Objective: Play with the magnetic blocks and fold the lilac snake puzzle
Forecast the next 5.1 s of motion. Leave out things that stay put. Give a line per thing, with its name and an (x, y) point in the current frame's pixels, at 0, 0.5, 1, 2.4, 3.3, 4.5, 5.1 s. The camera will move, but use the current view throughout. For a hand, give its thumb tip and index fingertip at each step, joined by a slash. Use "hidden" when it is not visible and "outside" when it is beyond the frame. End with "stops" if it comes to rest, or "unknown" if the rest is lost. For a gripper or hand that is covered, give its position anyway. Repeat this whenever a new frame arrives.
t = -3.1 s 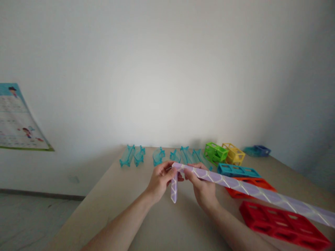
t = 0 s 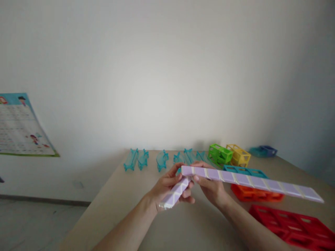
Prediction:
lilac snake puzzle: (228, 177) (232, 175) (227, 159) (220, 174) (204, 167) (234, 175) (238, 161)
left hand: (183, 176)/(187, 166) (184, 175)/(188, 168) (186, 175)/(186, 177) (186, 175)/(179, 168) (187, 182)/(189, 170) (182, 170)/(191, 185) (186, 174)/(190, 194)
right hand: (195, 176)/(193, 169) (194, 173)/(193, 171) (189, 172)/(192, 177) (199, 171)/(195, 162) (207, 164)/(203, 161) (195, 168)/(194, 169) (194, 170)/(194, 176)

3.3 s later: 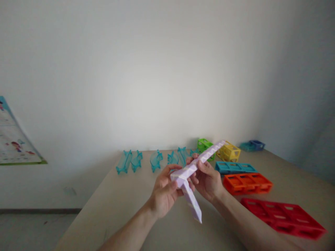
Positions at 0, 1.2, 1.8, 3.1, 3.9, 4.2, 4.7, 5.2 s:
lilac snake puzzle: (195, 165) (223, 171) (227, 157) (225, 165) (202, 153) (200, 157) (196, 161) (198, 157)
left hand: (177, 182)/(180, 169) (174, 170)/(184, 183) (178, 173)/(183, 192) unknown
right hand: (198, 161)/(194, 159) (187, 166)/(186, 167) (185, 169)/(186, 175) (189, 168)/(187, 173) (195, 158)/(188, 157) (196, 158)/(189, 158) (194, 159)/(188, 161) (193, 160)/(189, 170)

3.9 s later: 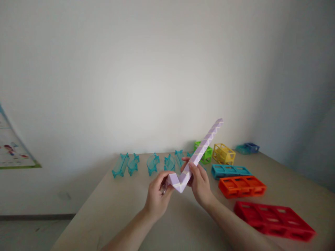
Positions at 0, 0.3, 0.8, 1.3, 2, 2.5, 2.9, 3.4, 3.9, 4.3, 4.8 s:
lilac snake puzzle: (197, 156) (195, 160) (191, 164) (193, 160) (191, 157) (199, 158) (206, 178) (201, 159) (207, 160) (193, 163) (182, 160)
left hand: (175, 185)/(174, 175) (179, 191)/(181, 177) (183, 194)/(184, 186) (179, 191)/(180, 184) (172, 184)/(175, 177) (168, 173)/(176, 171) (167, 172)/(175, 176) (168, 172)/(177, 182) (167, 175)/(174, 182) (164, 175)/(172, 188) (176, 184)/(178, 186)
right hand: (190, 162)/(183, 161) (192, 161)/(184, 161) (189, 163)/(184, 165) (188, 164)/(185, 173) (185, 166)/(183, 163) (178, 175)/(181, 167) (178, 176)/(184, 170) (181, 172)/(186, 164) (181, 172)/(186, 163) (186, 170)/(184, 158) (184, 165)/(179, 162)

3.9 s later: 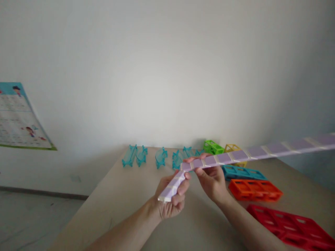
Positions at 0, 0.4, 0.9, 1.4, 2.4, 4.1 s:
lilac snake puzzle: (225, 159) (211, 161) (198, 157) (227, 154) (240, 153) (168, 145)
left hand: (179, 170)/(187, 177) (178, 170)/(186, 183) (189, 180)/(190, 182) (180, 168)/(188, 177) (183, 171)/(189, 181) (197, 192)/(194, 197)
right hand: (196, 169)/(200, 160) (203, 167)/(199, 155) (198, 162)/(192, 159) (200, 164)/(201, 160) (203, 163)/(206, 159) (172, 144)/(172, 140)

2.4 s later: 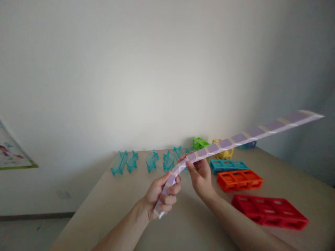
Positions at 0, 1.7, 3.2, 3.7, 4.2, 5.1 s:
lilac snake puzzle: (217, 148) (158, 147) (160, 148) stops
bunch of translucent teal track pieces: hidden (154, 161) (158, 162) (158, 163) (158, 164) (161, 165)
left hand: (171, 172)/(176, 181) (184, 190)/(182, 196) (141, 159)/(140, 160) (144, 158)/(141, 161) (148, 151)/(149, 159) (159, 155)/(155, 159)
right hand: (187, 161)/(191, 157) (162, 146)/(162, 142) (172, 157)/(177, 156) (169, 157)/(171, 158) (167, 155)/(168, 155) (166, 157)/(168, 160)

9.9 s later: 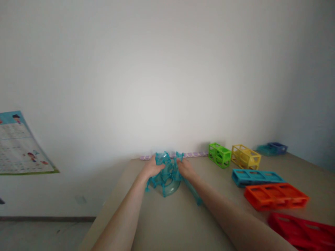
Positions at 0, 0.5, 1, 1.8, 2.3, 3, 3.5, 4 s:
bunch of translucent teal track pieces: (167, 175) (161, 175) (170, 178) stops
red magnetic tile block: (304, 234) (304, 234) outside (248, 227) (249, 227) (264, 240) (261, 247) (261, 247)
orange magnetic tile block: (276, 196) (276, 196) (282, 199) (233, 200) (234, 200) (241, 206) (229, 205) (229, 205)
light blue magnetic tile block: (258, 178) (258, 178) (258, 178) (222, 184) (226, 185) (239, 191) (265, 201) (265, 201)
green magnetic tile block: (220, 155) (220, 155) (220, 155) (220, 155) (219, 155) (220, 158) (203, 190) (207, 203)
yellow magnetic tile block: (246, 157) (246, 157) (246, 157) (246, 157) (233, 153) (232, 153) (202, 165) (201, 178)
left hand: (166, 166)/(162, 158) (184, 169)/(185, 160) (190, 208)/(203, 191) outside/(210, 188) (225, 236)/(217, 193) (226, 232)/(219, 193) (196, 197)/(172, 165) (212, 222)/(194, 176)

